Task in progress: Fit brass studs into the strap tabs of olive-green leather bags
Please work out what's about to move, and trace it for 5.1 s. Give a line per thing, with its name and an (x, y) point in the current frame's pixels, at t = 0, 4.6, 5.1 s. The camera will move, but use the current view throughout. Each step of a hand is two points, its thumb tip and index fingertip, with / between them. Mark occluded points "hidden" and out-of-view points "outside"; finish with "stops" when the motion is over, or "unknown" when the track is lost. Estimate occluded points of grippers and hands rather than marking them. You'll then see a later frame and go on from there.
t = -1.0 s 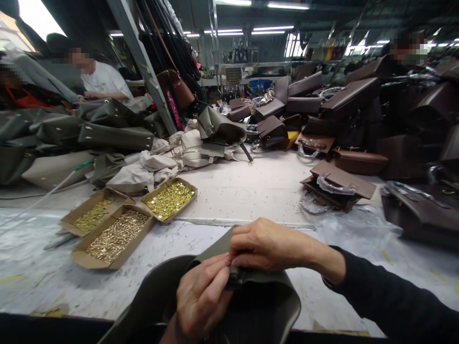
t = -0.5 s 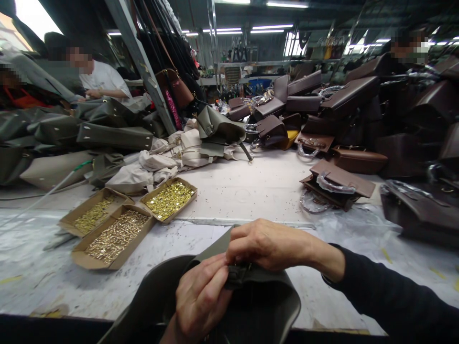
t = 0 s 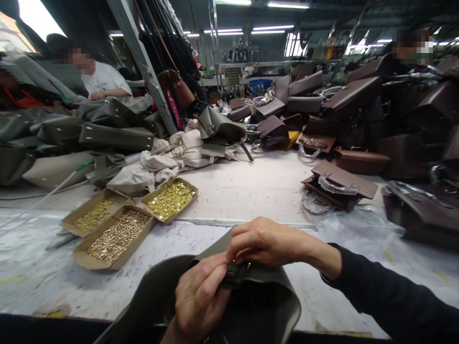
olive-green leather bag: (221, 294) outside outside
olive-green leather bag: (220, 130) (216, 171) (210, 283)
right hand: (236, 263)/(231, 267) (209, 90)/(219, 101) (225, 225)/(228, 239)

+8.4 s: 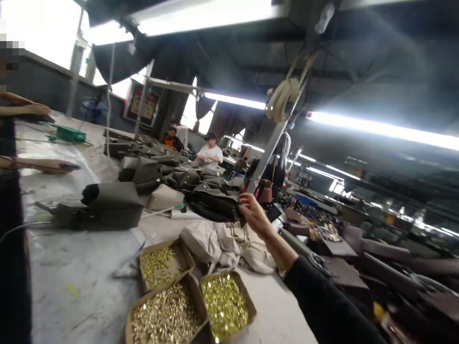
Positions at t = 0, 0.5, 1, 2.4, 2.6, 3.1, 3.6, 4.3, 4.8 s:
olive zippered inner pouch: (214, 204) outside outside outside outside outside hidden hidden hidden
right hand: (238, 205)/(238, 198) outside unknown

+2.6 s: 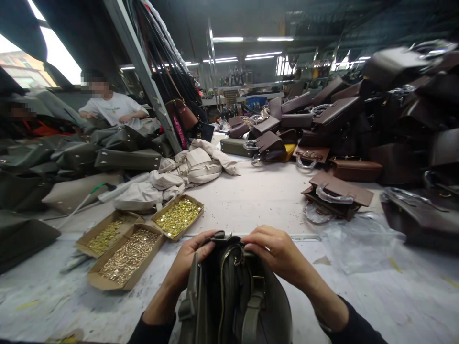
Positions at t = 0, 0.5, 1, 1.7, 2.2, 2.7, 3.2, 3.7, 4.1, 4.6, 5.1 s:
olive-green leather bag: (235, 296) (230, 306) (226, 311) (213, 288) (214, 271) (215, 270) (220, 273) (226, 290) stops
olive zippered inner pouch: (234, 289) (218, 302) hidden hidden hidden hidden hidden hidden hidden hidden hidden
small brass stud: hidden hidden hidden hidden hidden hidden (180, 208) (209, 229) (213, 251) stops
left hand: (216, 241)/(220, 233) (200, 256)/(207, 254) (211, 259)/(211, 245) (200, 274)/(209, 278) (206, 277)/(211, 278) (201, 276)/(211, 277) (199, 270)/(211, 274) (204, 256)/(212, 255) (210, 255)/(218, 253) stops
right hand: (246, 245)/(241, 245) (233, 256)/(231, 264) (225, 251)/(223, 256) (190, 222)/(193, 228) (187, 223)/(190, 220) (185, 217)/(186, 217) (174, 209)/(184, 209) (209, 225)/(211, 221) (217, 252)/(218, 254) stops

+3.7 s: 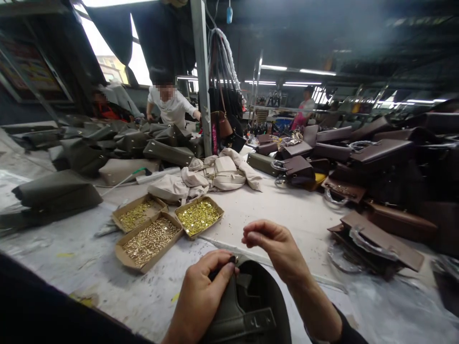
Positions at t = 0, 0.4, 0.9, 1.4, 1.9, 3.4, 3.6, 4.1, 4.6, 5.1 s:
olive-green leather bag: (250, 308) (249, 311) (251, 310) (250, 311) (248, 313) (230, 325) (228, 322) (239, 323) stops
olive zippered inner pouch: hidden hidden hidden hidden hidden (232, 329) (230, 326) (232, 321) (232, 315) (231, 318)
small brass stud: (244, 238) (243, 261) (242, 259) (242, 258) (241, 259) hidden hidden hidden hidden hidden
left hand: (232, 264)/(238, 265) (237, 264)/(243, 265) (239, 264)/(246, 262) (237, 264)/(246, 262) (237, 269)/(247, 267) (193, 306)/(180, 323) (201, 276)/(199, 271) (228, 265)/(231, 253) (233, 250)/(234, 246) (229, 256)/(234, 246)
right hand: (246, 235)/(245, 230) (247, 264)/(247, 267) (247, 265)/(246, 266) (246, 267)/(244, 267) (244, 266)/(244, 262) (253, 285)/(252, 296) (247, 287)/(247, 296) (246, 282)/(249, 284) (245, 261)/(246, 265) (245, 257)/(244, 260)

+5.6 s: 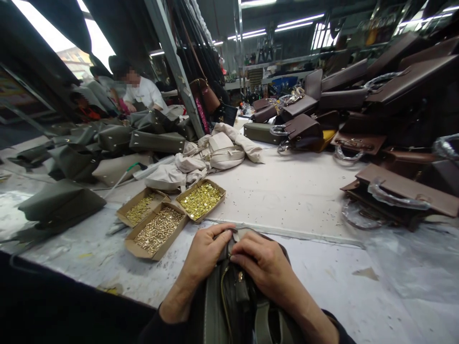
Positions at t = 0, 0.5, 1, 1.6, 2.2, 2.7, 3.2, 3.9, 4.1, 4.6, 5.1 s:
olive-green leather bag: (242, 296) (238, 295) (232, 295) (231, 296) (232, 294) (234, 295) (233, 293) (235, 293) (237, 293) (247, 297) (251, 298)
left hand: (231, 232)/(236, 225) (229, 234)/(233, 229) (225, 239)/(231, 233) (226, 241)/(232, 234) (227, 242)/(234, 234) (228, 242)/(235, 232) (229, 241)/(234, 233) (230, 241)/(234, 234) (234, 249)/(233, 230) (239, 244)/(232, 230) (238, 242)/(231, 229)
right hand: (233, 257)/(231, 260) (235, 253)/(230, 255) (238, 252)/(230, 253) (241, 250)/(233, 253) (240, 248)/(237, 253) (241, 245)/(242, 247) (239, 248)/(240, 239) (241, 249)/(241, 240) (242, 249)/(241, 242) (249, 244)/(245, 241) (236, 270)/(244, 262)

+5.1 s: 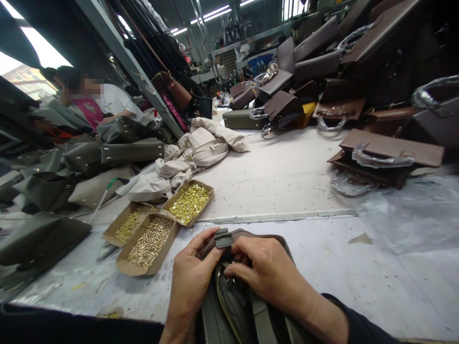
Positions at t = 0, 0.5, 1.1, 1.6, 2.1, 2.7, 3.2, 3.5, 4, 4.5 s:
olive-green leather bag: (245, 298) (245, 300) (245, 305) (246, 303) (247, 305) (246, 308) (247, 302) (248, 304) (248, 299) (251, 303)
right hand: (228, 271)/(234, 262) (227, 263)/(228, 265) (235, 250)/(228, 240) (236, 247)/(231, 243) (238, 246)/(231, 246) (233, 247)/(228, 248) (238, 249)/(236, 243) (237, 250)/(233, 247) (237, 244)/(234, 233) (238, 244)/(232, 237)

